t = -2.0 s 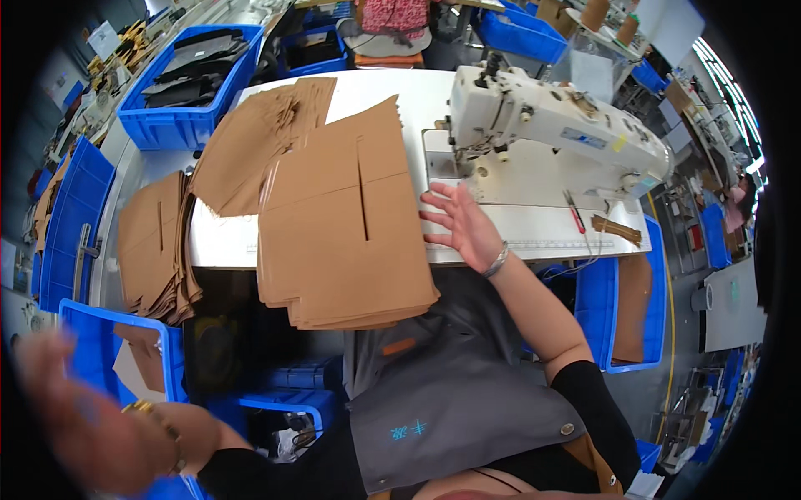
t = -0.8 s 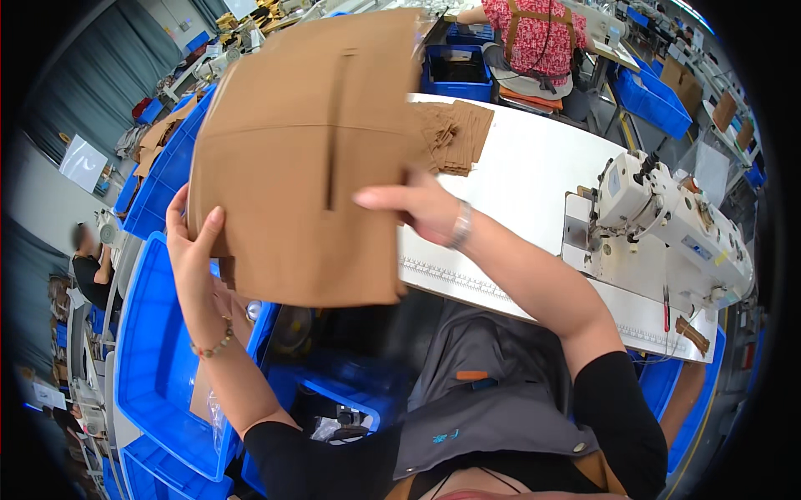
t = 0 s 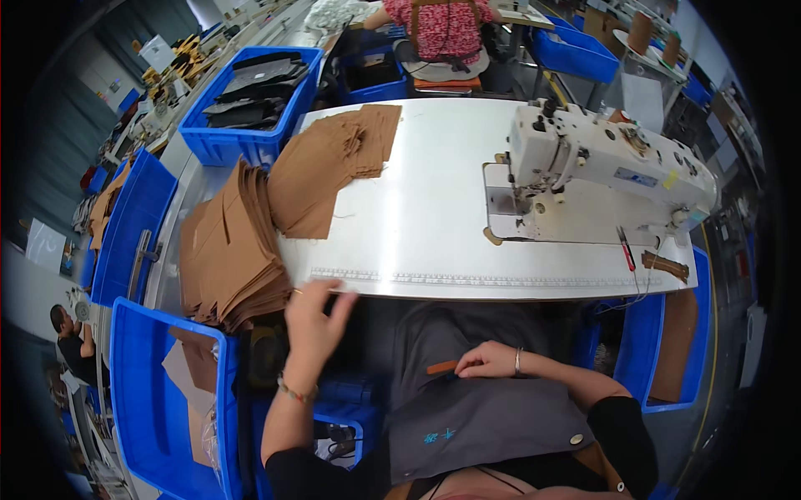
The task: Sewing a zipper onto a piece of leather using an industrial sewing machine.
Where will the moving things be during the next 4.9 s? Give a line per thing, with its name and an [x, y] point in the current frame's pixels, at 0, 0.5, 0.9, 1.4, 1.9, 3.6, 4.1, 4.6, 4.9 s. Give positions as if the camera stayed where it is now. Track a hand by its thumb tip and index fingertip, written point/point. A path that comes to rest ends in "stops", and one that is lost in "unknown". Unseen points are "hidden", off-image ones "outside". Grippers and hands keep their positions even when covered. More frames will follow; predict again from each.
black smartphone: hidden hidden hidden [460, 342] [431, 319] hidden hidden hidden hidden
left hand: [353, 303]/[340, 293] [467, 362]/[482, 351] [482, 351]/[493, 341] [433, 320]/[454, 320] [423, 318]/[425, 305] [445, 303]/[444, 306] [434, 297]/[430, 300] [369, 341]/[366, 324] [210, 412]/[188, 410]
right hand: [458, 374]/[454, 372] [478, 349]/[475, 341] [515, 337]/[509, 332] [519, 342]/[513, 339] [561, 299]/[556, 292] unknown

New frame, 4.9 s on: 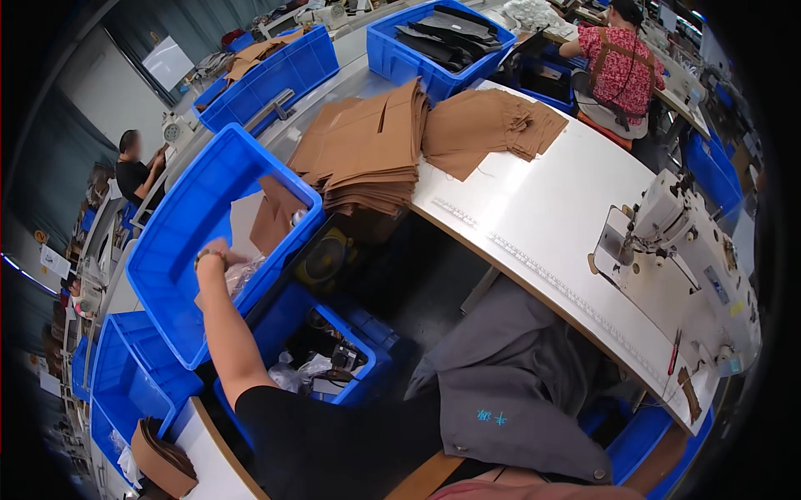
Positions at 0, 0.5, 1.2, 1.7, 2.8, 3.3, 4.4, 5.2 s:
clear plastic bag of zippers: [240, 275] [235, 276] [352, 150] [584, 207] [567, 255] [567, 256] [568, 254] [584, 253]
bundle of brown zippers: hidden hidden hidden hidden hidden hidden [586, 255] [653, 324]
left hand: [257, 259]/[234, 246] [202, 266]/[205, 274] [302, 64]/[303, 77] [567, 245]/[560, 226] [539, 260]/[558, 232] [542, 254]/[565, 233] [546, 247]/[567, 238] [609, 303]/[628, 298]

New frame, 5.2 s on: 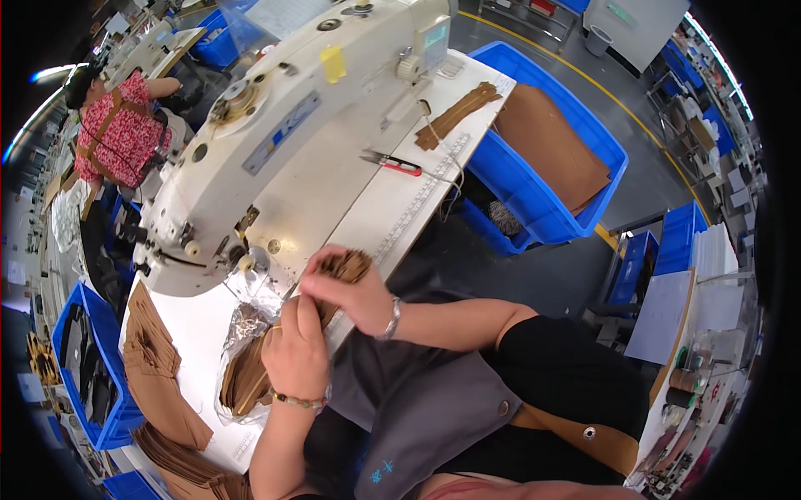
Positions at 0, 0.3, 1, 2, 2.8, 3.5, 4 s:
clear plastic bag of zippers: [248, 365] [248, 365] [248, 365] [248, 365] [260, 360] stops
bundle of brown zippers: [328, 290] [440, 179] [454, 106] [448, 107] stops
left hand: [309, 318]/[302, 291] [389, 218]/[398, 186] [421, 137]/[418, 118] [314, 303]/[311, 282] [277, 390]/[267, 382] [286, 388]/[272, 375] [283, 383]/[273, 367]
right hand: [306, 283]/[307, 271] [442, 145]/[445, 144] [458, 75]/[465, 66] [458, 123]/[451, 107] [332, 380]/[333, 362] [325, 362]/[333, 345] [324, 360]/[332, 343]

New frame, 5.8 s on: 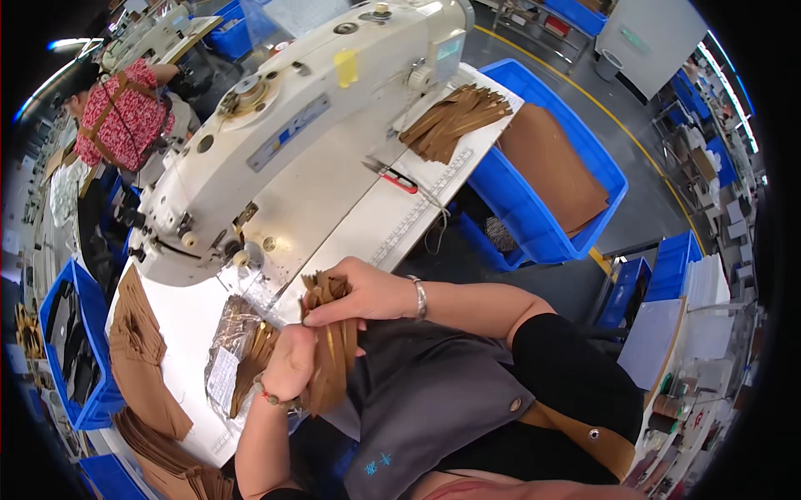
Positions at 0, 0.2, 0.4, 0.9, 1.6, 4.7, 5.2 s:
clear plastic bag of zippers: [244, 356] [244, 356] [244, 356] [244, 356] [214, 400] outside outside
bundle of brown zippers: [329, 344] [373, 284] [447, 130] [464, 118] [446, 128] stops
left hand: [310, 314]/[349, 321] [384, 322]/[378, 315] [384, 303]/[386, 303] [326, 419]/[273, 387] [197, 438]/[191, 431] [222, 299]/[207, 278] [247, 309]/[239, 280]
right hand: [310, 320]/[308, 311] [361, 247]/[356, 240] [472, 78]/[468, 81] [487, 80]/[496, 78] [452, 123]/[462, 93] [326, 281]/[320, 278] [296, 295]/[303, 288]

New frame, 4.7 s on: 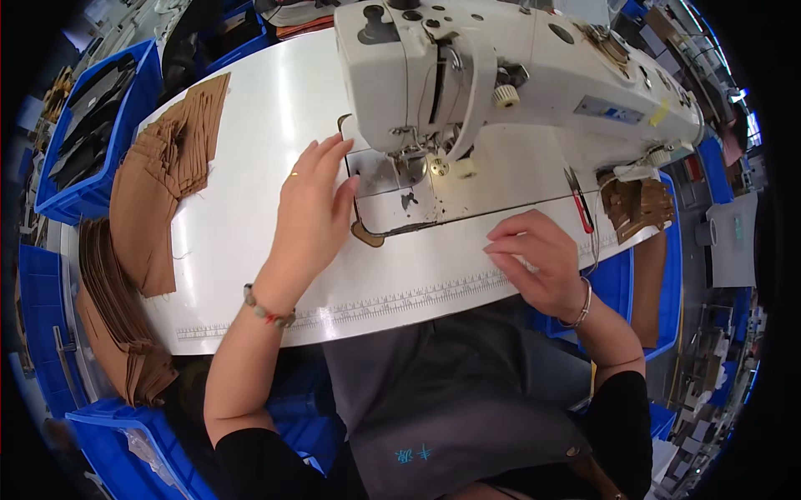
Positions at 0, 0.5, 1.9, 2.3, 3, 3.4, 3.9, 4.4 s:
small rectangular brown fabric piece: hidden hidden [145, 204] [224, 205] [286, 268] [412, 274] [433, 254] [439, 256]
left hand: [343, 180]/[343, 144] [355, 211]/[368, 174] [158, 203]/[155, 199] [133, 250]/[145, 221] [228, 255]/[230, 235] [371, 310]/[398, 277] [381, 205]/[382, 180] [391, 235]/[400, 205]
right hand: [504, 255]/[503, 247] [431, 237]/[445, 236] [420, 243]/[432, 240] [422, 239]/[433, 235] [419, 237]/[430, 233] [418, 258]/[417, 250] [428, 233]/[433, 218] [429, 235]/[432, 213]

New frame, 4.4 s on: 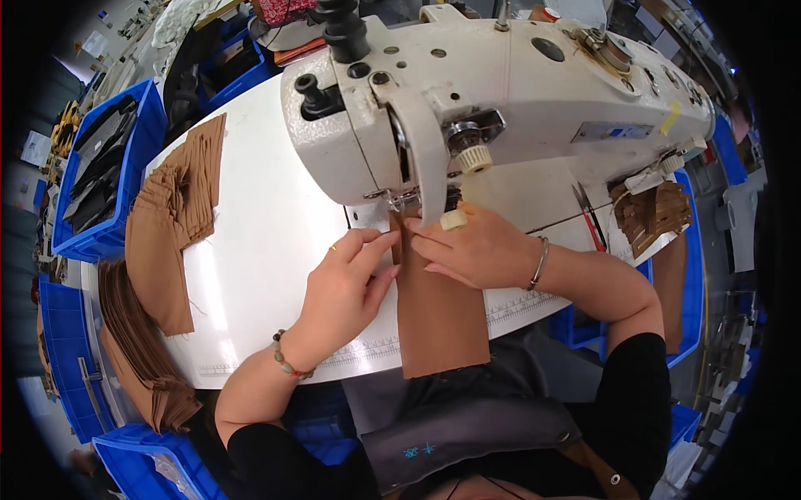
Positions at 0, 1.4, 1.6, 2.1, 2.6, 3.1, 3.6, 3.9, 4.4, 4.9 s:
left hand: [390, 275]/[397, 244] [414, 283]/[397, 235] [379, 223]/[371, 199] [355, 225]/[366, 204] [352, 218]/[367, 190] [354, 220]/[365, 187] [382, 235]/[386, 201] [364, 214]/[361, 194] [402, 273]/[399, 227] [407, 269]/[391, 222]
right hand: [429, 272]/[430, 250] [418, 272]/[415, 233] [420, 278]/[410, 230] [420, 278]/[409, 229] [421, 280]/[411, 229] [424, 280]/[413, 229] [423, 279]/[414, 227] [425, 281]/[413, 228] [424, 281]/[415, 231] [420, 277]/[409, 215]

